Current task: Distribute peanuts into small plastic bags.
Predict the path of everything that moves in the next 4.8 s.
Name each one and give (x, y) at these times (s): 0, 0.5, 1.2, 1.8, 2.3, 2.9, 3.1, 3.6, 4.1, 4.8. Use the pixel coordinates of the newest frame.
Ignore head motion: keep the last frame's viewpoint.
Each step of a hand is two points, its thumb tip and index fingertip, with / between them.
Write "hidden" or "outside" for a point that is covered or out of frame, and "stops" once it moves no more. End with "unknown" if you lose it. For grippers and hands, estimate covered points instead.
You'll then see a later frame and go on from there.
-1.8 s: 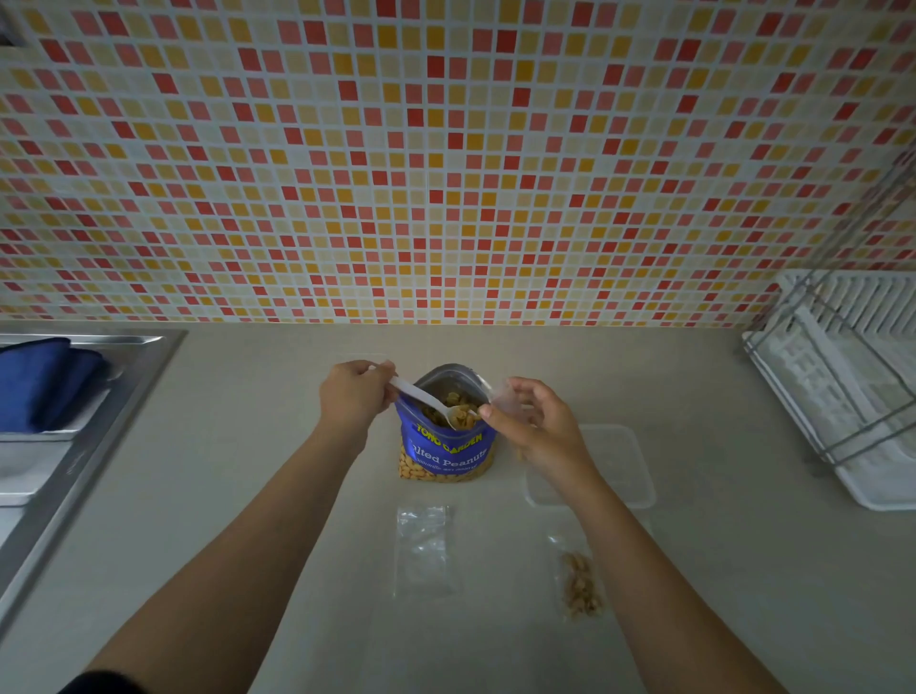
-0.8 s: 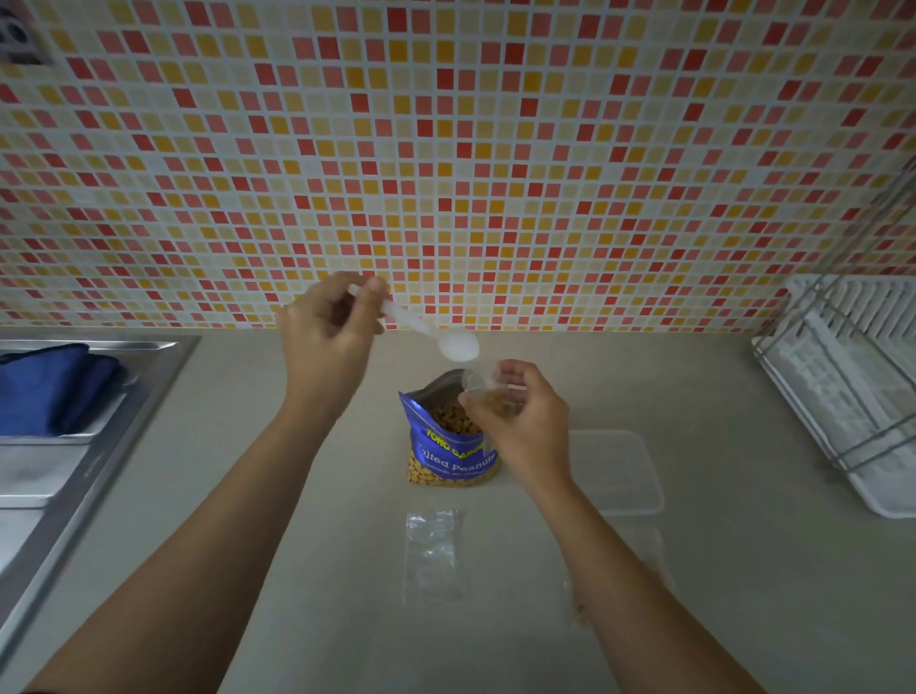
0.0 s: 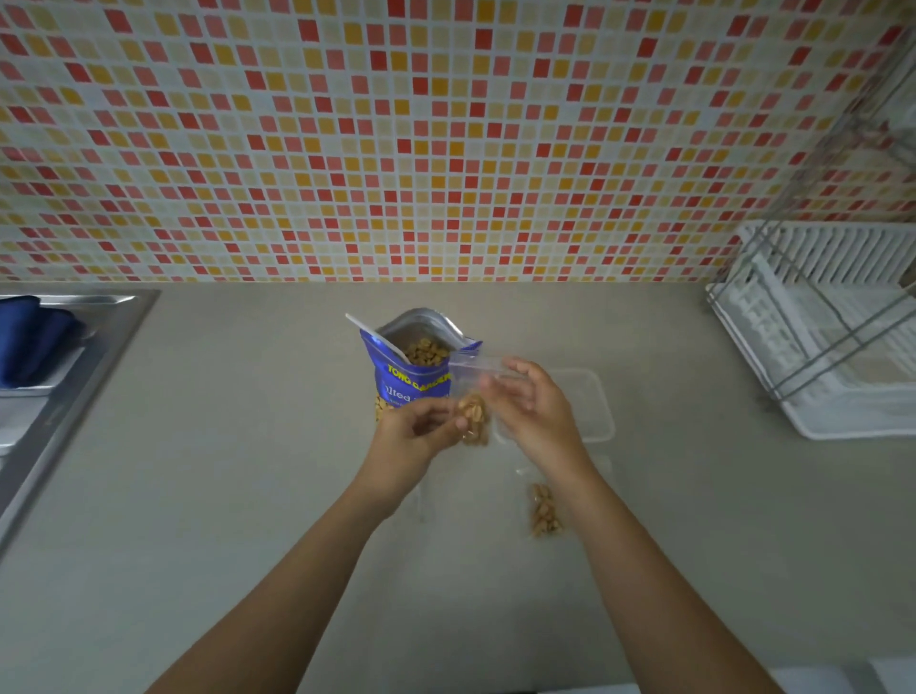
small clear zip bag: (474, 402) (502, 499) stops
small clear zip bag: (398, 480) (398, 480) (402, 481) (405, 481) (397, 475) (387, 488) (388, 495) (432, 499) (423, 475) (412, 431)
left hand: (464, 424)/(468, 411) (487, 512)/(493, 515) (413, 475)/(414, 459) (385, 479)/(392, 462) (368, 480)/(374, 466) (366, 482)/(377, 477) (364, 481)/(373, 477) (363, 484)/(366, 469) (365, 463)/(367, 458) (398, 425)/(411, 419)
right hand: (476, 383)/(495, 368) (514, 495)/(514, 489) (465, 476)/(464, 465) (406, 491)/(417, 454) (409, 495)/(417, 462) (401, 483)/(399, 475) (404, 482)/(408, 471) (444, 472)/(440, 466) (439, 460)/(434, 450) (428, 432)/(434, 413)

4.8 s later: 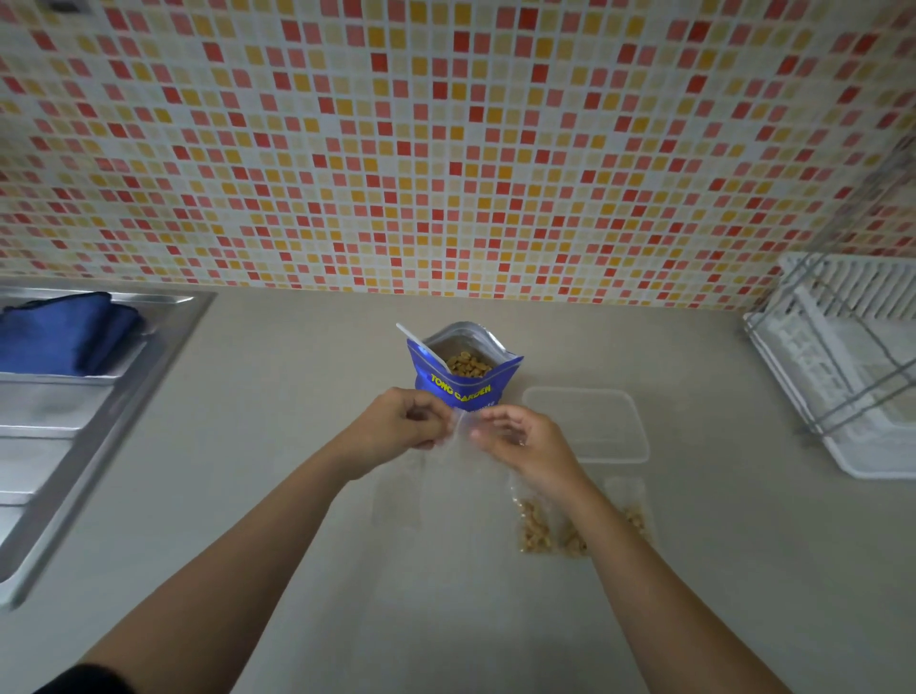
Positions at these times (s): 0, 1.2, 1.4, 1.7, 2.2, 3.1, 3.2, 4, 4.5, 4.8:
white plastic spoon: (424, 348) (424, 348) hidden hidden hidden (442, 353) (436, 351) (417, 321) (449, 265) (447, 314)
small clear zip bag: (458, 436) (489, 386) (496, 379) (492, 374) (494, 366) (518, 361) (520, 362) (504, 350) (490, 338) (521, 343)
left hand: (442, 430)/(455, 425) (441, 370)/(454, 360) (448, 365)/(447, 322) (459, 361)/(458, 308) (462, 336)/(449, 307) (419, 325)/(425, 333) (409, 327)/(421, 336) (367, 297)/(372, 297) (420, 224)/(424, 232) (432, 290)/(434, 294)
right hand: (471, 439)/(477, 421) (525, 378)/(536, 336) (490, 394)/(507, 336) (461, 398)/(482, 329) (465, 381)/(479, 339) (492, 369)/(507, 350) (496, 369)/(509, 350) (479, 361)/(501, 324) (461, 337)/(486, 311) (497, 335)/(517, 322)

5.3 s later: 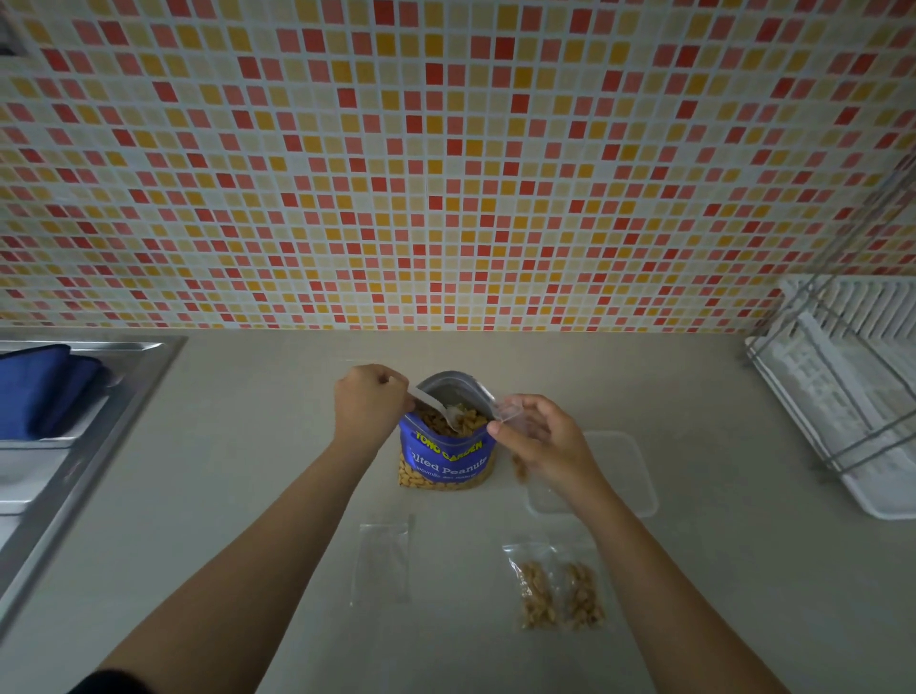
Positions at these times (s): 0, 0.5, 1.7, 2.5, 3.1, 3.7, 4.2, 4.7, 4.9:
white plastic spoon: (426, 399) (428, 398) (407, 311) (393, 415) stops
small clear zip bag: (517, 429) (522, 427) (484, 420) (485, 494) (494, 581) (486, 593) stops
small clear zip bag: (381, 561) (381, 561) (381, 561) (381, 561) (381, 561) (387, 557) (390, 559) (411, 502) (455, 503)
left hand: (388, 382)/(408, 390) (374, 380)/(394, 379) (369, 256)/(376, 261) (476, 523)/(475, 509) (478, 583)/(482, 593) (385, 540)/(392, 532) (374, 532)/(386, 514) (386, 477)/(391, 468) (424, 469)/(426, 450)
right hand: (488, 428)/(502, 404) (491, 428)/(507, 402) (456, 405)/(487, 380) (472, 462)/(496, 452) (506, 568)/(512, 557) (459, 553)/(459, 540) (386, 571)/(409, 540) (442, 495)/(453, 480) (472, 480)/(481, 465)

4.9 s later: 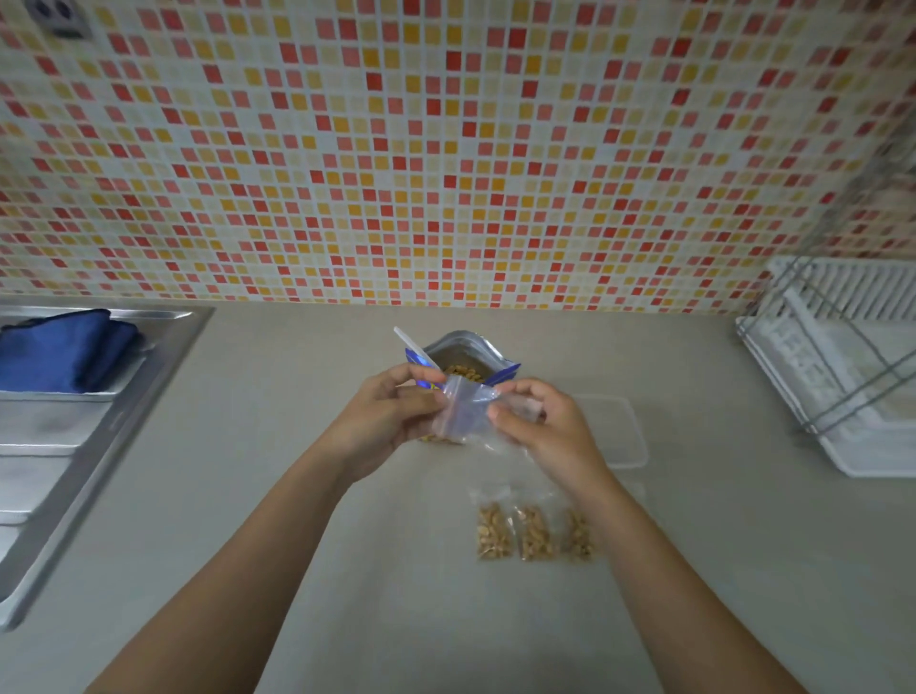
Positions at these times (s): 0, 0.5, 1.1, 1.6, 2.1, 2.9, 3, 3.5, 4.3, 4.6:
white plastic spoon: (415, 348) (415, 348) hidden hidden (422, 347) (441, 361) (439, 360) (427, 351) (435, 260) (450, 340)
small clear zip bag: (472, 414) (502, 408) (501, 393) (503, 392) (518, 365) (515, 352) (517, 352) (524, 331) (491, 303) (520, 321)
left hand: (443, 400)/(445, 382) (449, 384)/(450, 353) (440, 374)/(429, 337) (455, 379)/(442, 339) (416, 317)/(397, 312) (430, 332)/(434, 352) (422, 332)/(432, 351) (386, 322)/(397, 333) (407, 218)/(411, 231) (447, 320)/(449, 325)
right hand: (485, 409)/(493, 397) (528, 395)/(542, 355) (537, 380)/(550, 351) (464, 421)/(484, 340) (478, 386)/(497, 339) (490, 377)/(503, 356) (491, 377)/(505, 356) (494, 366)/(514, 330) (466, 337)/(489, 311) (495, 345)/(511, 329)

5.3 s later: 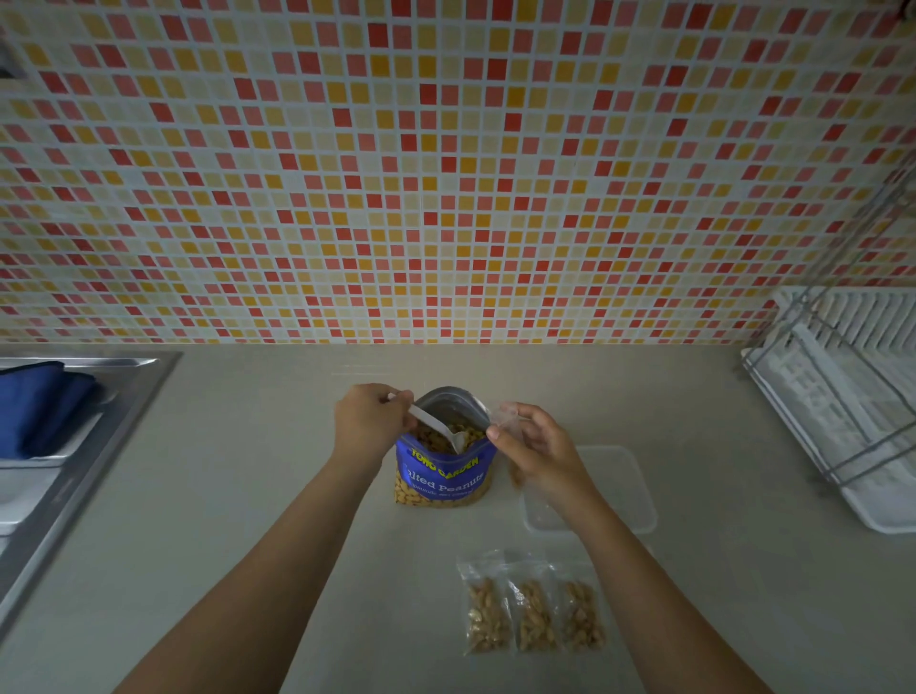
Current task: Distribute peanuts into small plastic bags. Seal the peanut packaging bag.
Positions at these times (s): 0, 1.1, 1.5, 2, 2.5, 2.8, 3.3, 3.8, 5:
white plastic spoon: (429, 419) (390, 383) (422, 359) (412, 423) (405, 413) (405, 413) (405, 413) (411, 423) (359, 507)
small clear zip bag: (512, 432) (483, 416) (464, 408) (491, 454) (472, 535) (442, 581) (442, 605) stops
left hand: (405, 387)/(418, 408) (332, 354)/(342, 362) (403, 311)/(407, 326) (400, 398)/(389, 396) (466, 567)/(466, 550) (435, 605)/(436, 605) (416, 585)/(399, 571) (392, 387)/(388, 412) (348, 558)/(346, 567)
right hand: (484, 434)/(498, 411) (458, 429)/(481, 385) (436, 415)/(464, 376) (477, 425)/(513, 430) (453, 509)/(482, 506) (469, 541)/(469, 538) (472, 546)/(470, 540) (502, 419)/(501, 415) (500, 427)/(501, 428)

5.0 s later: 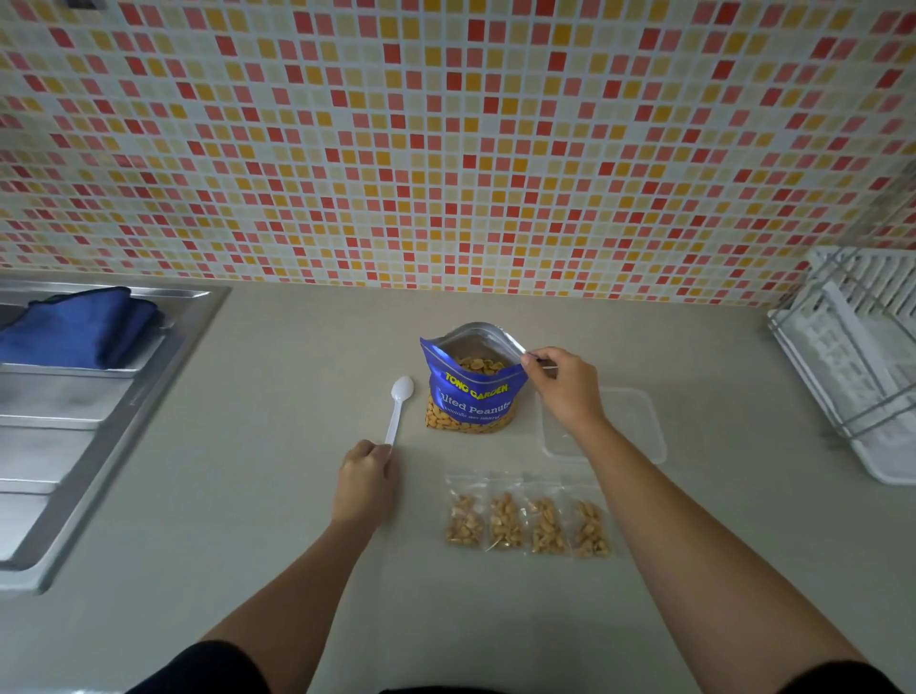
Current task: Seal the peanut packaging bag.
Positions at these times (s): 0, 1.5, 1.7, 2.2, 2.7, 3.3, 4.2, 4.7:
white plastic spoon: (395, 419) (401, 396) stops
left hand: (382, 467)/(380, 474) (443, 361)/(438, 358) (464, 369)/(462, 356) (475, 366)/(473, 358) (478, 365)/(475, 360) (503, 367)/(504, 360) (467, 355)/(462, 355) (424, 349)/(422, 347)
right hand: (526, 357)/(527, 360) (526, 375)/(518, 372) (496, 379)/(497, 371) (493, 372)/(492, 371) (524, 373)/(524, 372) stops

